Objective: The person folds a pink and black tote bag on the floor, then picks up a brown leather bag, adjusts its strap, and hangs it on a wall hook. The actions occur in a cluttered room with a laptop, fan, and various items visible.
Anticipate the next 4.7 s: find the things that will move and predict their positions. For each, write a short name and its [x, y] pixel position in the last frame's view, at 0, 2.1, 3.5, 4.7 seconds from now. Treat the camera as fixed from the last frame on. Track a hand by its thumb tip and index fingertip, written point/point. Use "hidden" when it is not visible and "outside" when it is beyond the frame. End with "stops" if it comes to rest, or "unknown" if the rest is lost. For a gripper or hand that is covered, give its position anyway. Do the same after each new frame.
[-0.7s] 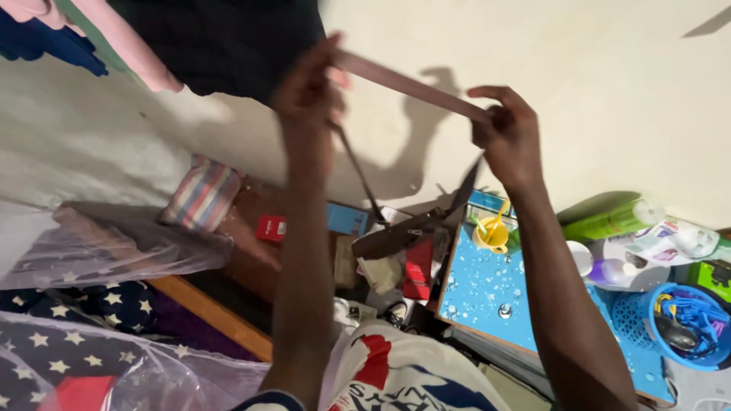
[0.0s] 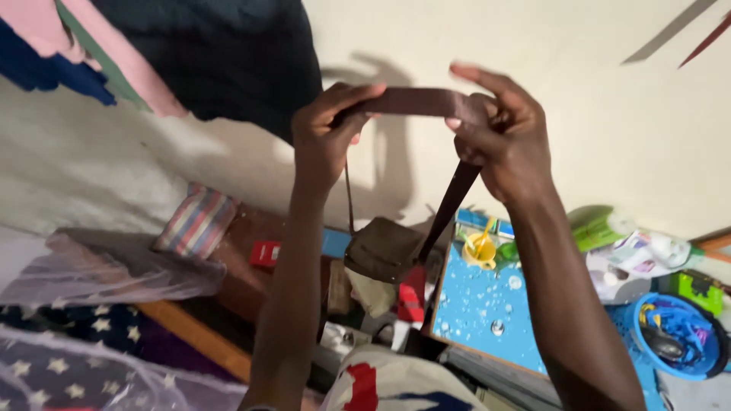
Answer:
brown leather shoulder bag: [386, 250] [474, 12] [502, 15] hidden
left hand: [369, 114]/[377, 86] outside [396, 31]/[409, 14] [395, 347]/[419, 318]
right hand: [450, 120]/[455, 77] outside [587, 5]/[554, 41] outside/[598, 366]

